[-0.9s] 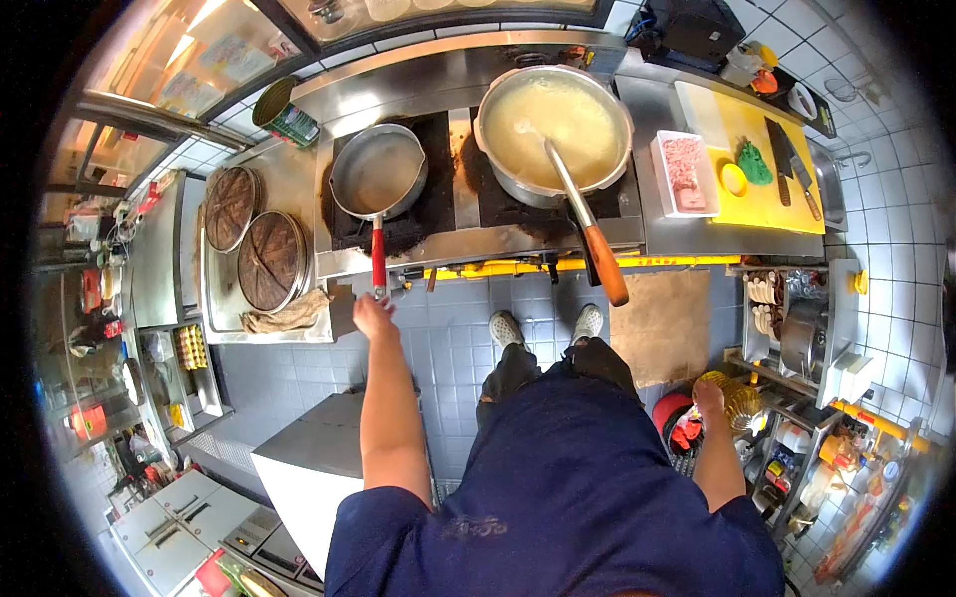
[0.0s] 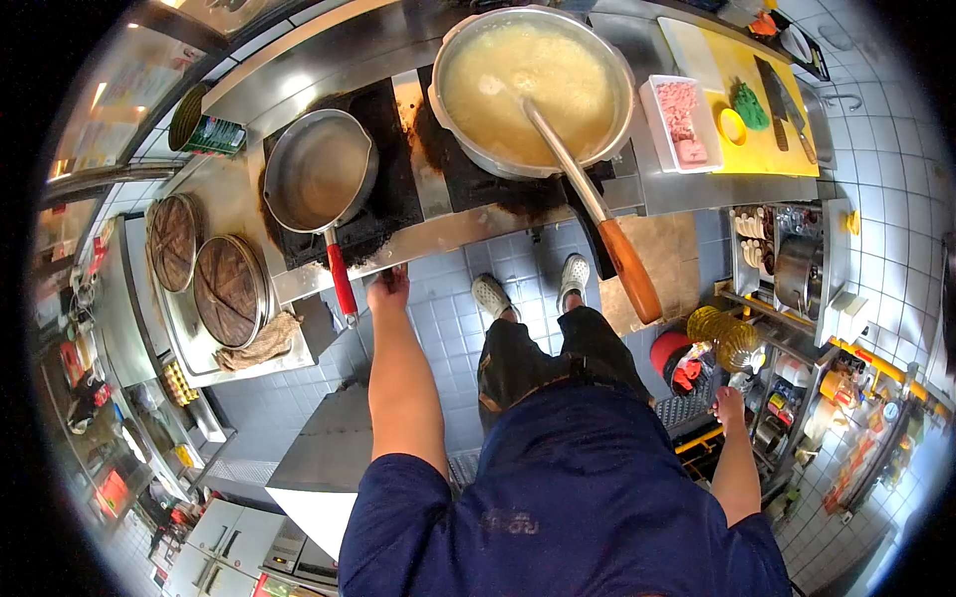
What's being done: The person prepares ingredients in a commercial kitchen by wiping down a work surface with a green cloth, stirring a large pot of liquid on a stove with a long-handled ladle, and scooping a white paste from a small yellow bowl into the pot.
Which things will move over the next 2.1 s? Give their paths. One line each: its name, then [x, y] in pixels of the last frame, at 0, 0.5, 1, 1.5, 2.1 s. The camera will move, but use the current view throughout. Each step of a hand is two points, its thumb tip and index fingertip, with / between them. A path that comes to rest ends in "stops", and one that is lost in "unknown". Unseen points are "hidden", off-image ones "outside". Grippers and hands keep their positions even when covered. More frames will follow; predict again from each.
right hand: [718, 388]/[715, 390] [718, 382]/[716, 382] [709, 389]/[707, 389] [710, 386]/[706, 391] [698, 380]/[693, 380]

